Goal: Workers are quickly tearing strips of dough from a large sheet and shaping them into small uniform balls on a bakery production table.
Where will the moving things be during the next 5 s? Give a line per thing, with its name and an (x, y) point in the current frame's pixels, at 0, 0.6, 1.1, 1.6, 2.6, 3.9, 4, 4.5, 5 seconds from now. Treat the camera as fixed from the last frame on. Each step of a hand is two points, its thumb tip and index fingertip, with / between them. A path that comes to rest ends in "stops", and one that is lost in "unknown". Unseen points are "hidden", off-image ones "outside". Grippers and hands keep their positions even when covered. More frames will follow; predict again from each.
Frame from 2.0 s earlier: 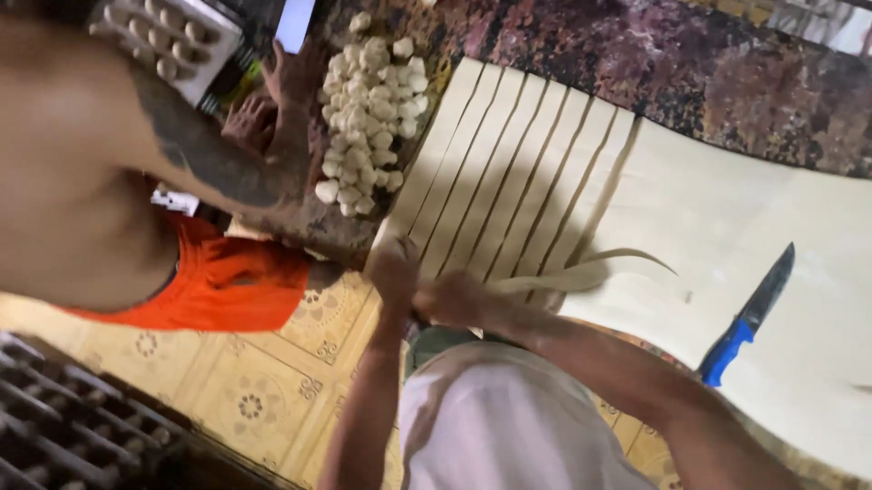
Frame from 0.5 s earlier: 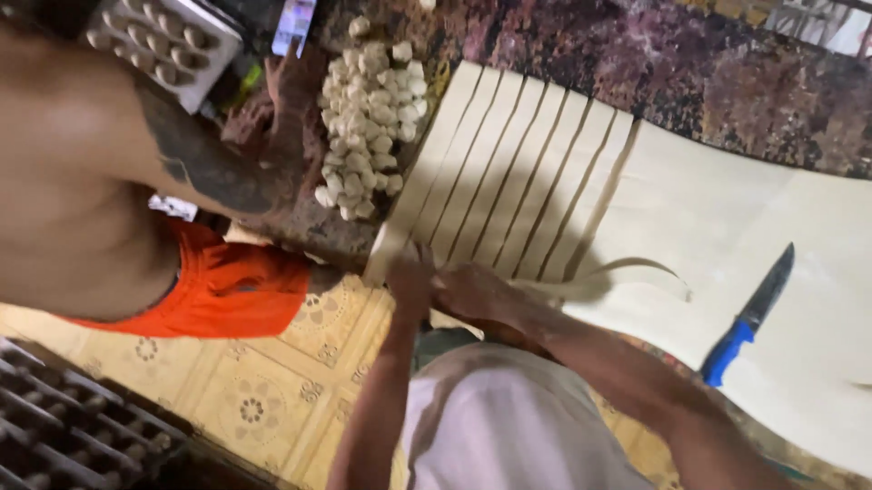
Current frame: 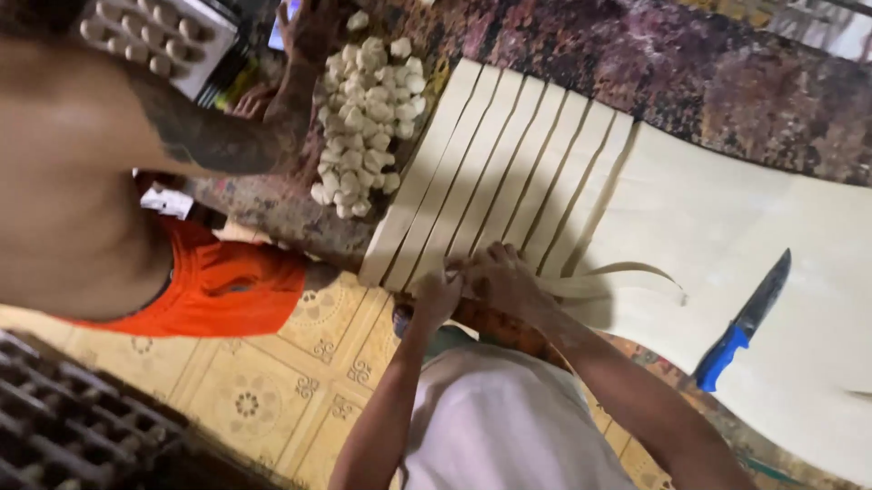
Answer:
long dough strip: (579, 284) (575, 288) (582, 293) (582, 288) (569, 289) (565, 296) (560, 291) (546, 292) (535, 294)
left hand: (463, 268)/(461, 269) (449, 245)/(445, 262) (469, 267)/(466, 274) (444, 218)/(436, 233) (443, 234)/(417, 203) (440, 248)/(438, 245) (424, 225)/(414, 208) (455, 254)/(447, 273) (449, 279)/(446, 249)
right hand: (487, 279)/(478, 264) (456, 291)/(465, 288) (477, 270)/(473, 255) (452, 301)/(457, 289) (455, 251)/(463, 235) (456, 292)/(459, 287) (450, 289)/(442, 279) (468, 285)/(467, 281) (453, 277)/(452, 252)

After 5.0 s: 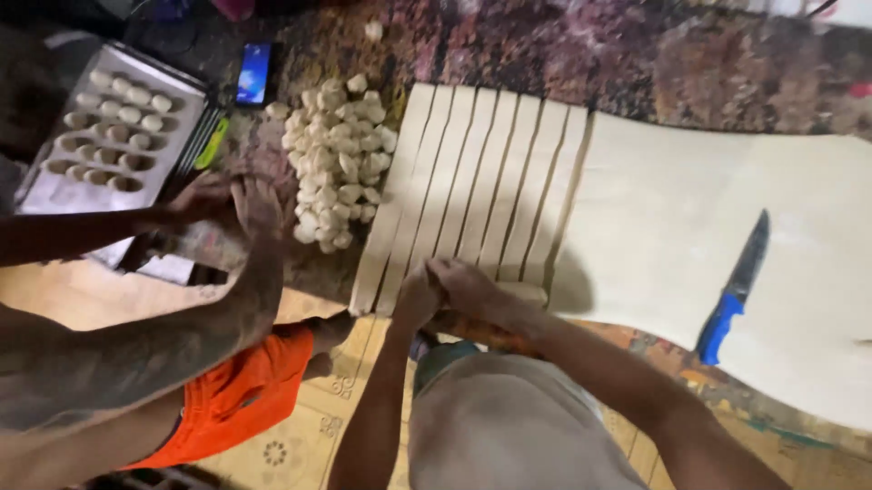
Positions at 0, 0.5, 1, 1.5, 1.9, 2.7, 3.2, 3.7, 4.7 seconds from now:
long dough strip: (518, 293) (539, 286) (519, 302) (494, 282) (505, 294) hidden hidden hidden hidden
left hand: (433, 290)/(428, 261) (393, 226)/(383, 227) (443, 259)/(439, 281) (444, 270)/(438, 260) (417, 257)/(415, 264) (408, 240)/(403, 241) (438, 264)/(436, 282) (405, 248)/(378, 241) (436, 292)/(437, 302)
right hand: (434, 288)/(430, 263) (444, 287)/(447, 284) (458, 291)/(465, 293) (449, 288)/(444, 260) (436, 313)/(432, 304) (437, 295)/(447, 296) (454, 278)/(434, 267) (425, 274)/(429, 262) (438, 316)/(433, 281)

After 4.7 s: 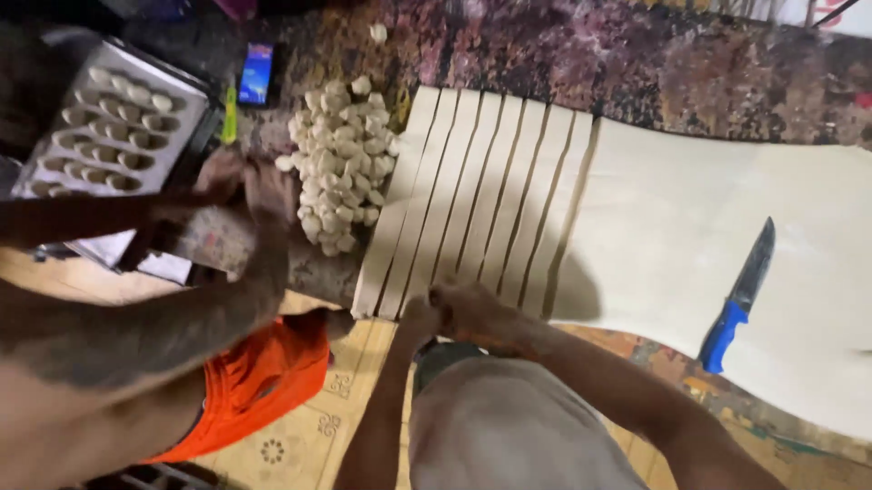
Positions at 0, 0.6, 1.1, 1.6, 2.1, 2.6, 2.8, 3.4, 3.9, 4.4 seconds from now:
long dough strip: hidden hidden (484, 251) (468, 242) hidden hidden hidden hidden hidden hidden
long dough strip: (392, 201) (392, 201) (392, 201) (392, 201) (408, 178) (394, 191) (393, 174) (368, 225) (319, 314) (295, 308)
long dough strip: (416, 203) (416, 203) (416, 203) (416, 203) (427, 175) (419, 186) (423, 168) (455, 165) (427, 185) (427, 185)
left hand: (440, 301)/(440, 311) (406, 220)/(370, 205) (418, 148)/(405, 124) (431, 94)/(420, 66) (408, 122)/(403, 112) (375, 173)/(381, 148) (364, 147)/(364, 133) (311, 165)/(324, 147) (241, 214)/(259, 199) (182, 184)/(164, 151)
right hand: (442, 326)/(437, 290) (431, 316)/(443, 320) (478, 262)/(480, 242) (468, 258)/(470, 243) (360, 225)/(371, 225) (392, 177)/(423, 165) (425, 168)/(440, 148) (408, 185)/(406, 150) (337, 246)/(328, 251) (358, 235)/(377, 207)

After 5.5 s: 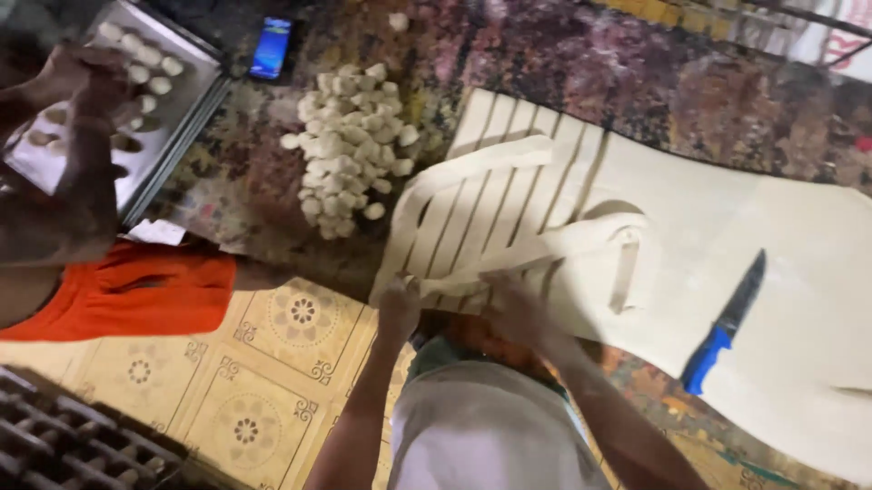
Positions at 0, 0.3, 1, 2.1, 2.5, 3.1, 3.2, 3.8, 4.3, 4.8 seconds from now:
long dough strip: (559, 245) (554, 248) (565, 243) (573, 236) (577, 234) (582, 237) (584, 233) (586, 240) (590, 240) (595, 246)
left hand: (417, 281)/(409, 281) (430, 275)/(426, 292) (444, 285)/(445, 270) (443, 285)/(440, 291) (425, 216)/(411, 216) (448, 252)/(442, 274) (438, 232)/(432, 249) (458, 260)/(449, 279) (465, 270)/(458, 285) (439, 221)/(422, 219)
right hand: (483, 304)/(481, 269) (434, 308)/(431, 275) (446, 299)/(443, 279) (470, 301)/(457, 288) (433, 290)/(451, 284) (454, 299)/(469, 289) (449, 300)/(457, 286) (461, 297)/(470, 284) (466, 294)/(459, 261) (446, 291)/(462, 290)

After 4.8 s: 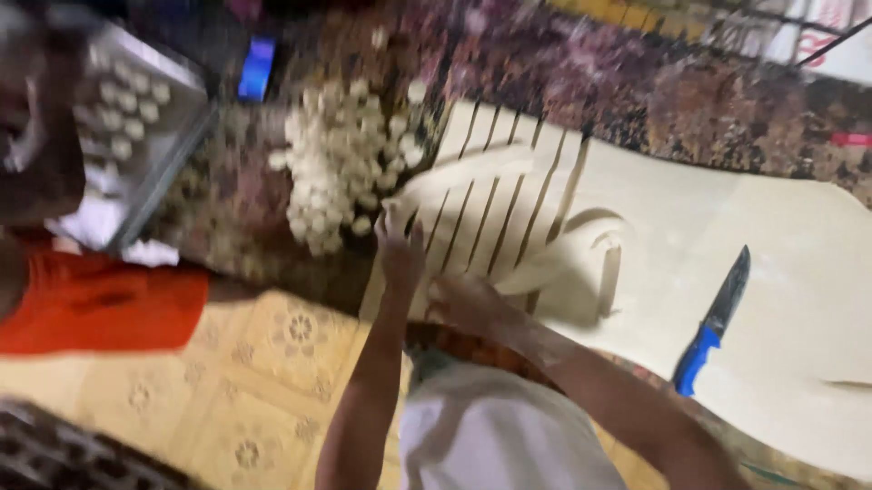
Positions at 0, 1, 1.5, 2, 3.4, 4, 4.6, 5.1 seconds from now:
left hand: (422, 220)/(405, 219) (470, 271)/(458, 280) (426, 219)/(396, 196) (442, 247)/(436, 271) (445, 258)/(439, 279) (454, 255)/(445, 279) (441, 262)/(424, 255) (409, 216)/(398, 221)
right hand: (430, 290)/(446, 288) (466, 284)/(466, 273) (450, 267)/(459, 238) (454, 286)/(457, 290) (452, 296)/(457, 284) (451, 297)/(456, 272) (458, 268)/(442, 247) (429, 289)/(436, 286)

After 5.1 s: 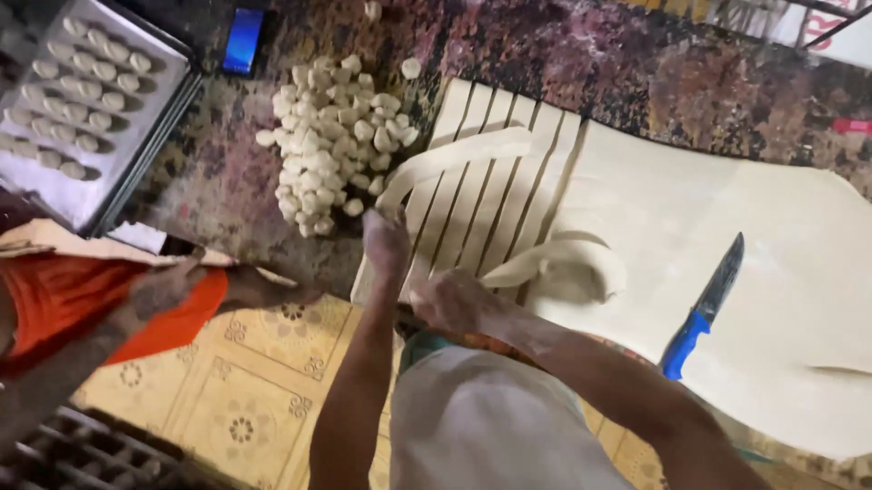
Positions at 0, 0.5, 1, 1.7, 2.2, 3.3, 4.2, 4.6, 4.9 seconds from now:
long dough strip: (565, 252) (570, 266) (570, 270) (556, 281) (546, 285) (546, 283) (529, 284) (522, 287) (529, 291)
left hand: (401, 220)/(390, 226) (435, 265)/(428, 281) (445, 268)/(440, 265) (434, 257)/(422, 245) (415, 237)/(410, 259) (453, 269)/(443, 274) (445, 270)/(438, 285) (405, 227)/(392, 232) (454, 275)/(444, 274)
right hand: (422, 293)/(429, 290) (441, 281)/(436, 281) (452, 279)/(438, 259) (437, 277)/(434, 265) (432, 303)/(444, 297) (451, 282)/(437, 260) (459, 288)/(442, 284) (434, 287)/(446, 290) (460, 286)/(443, 273)

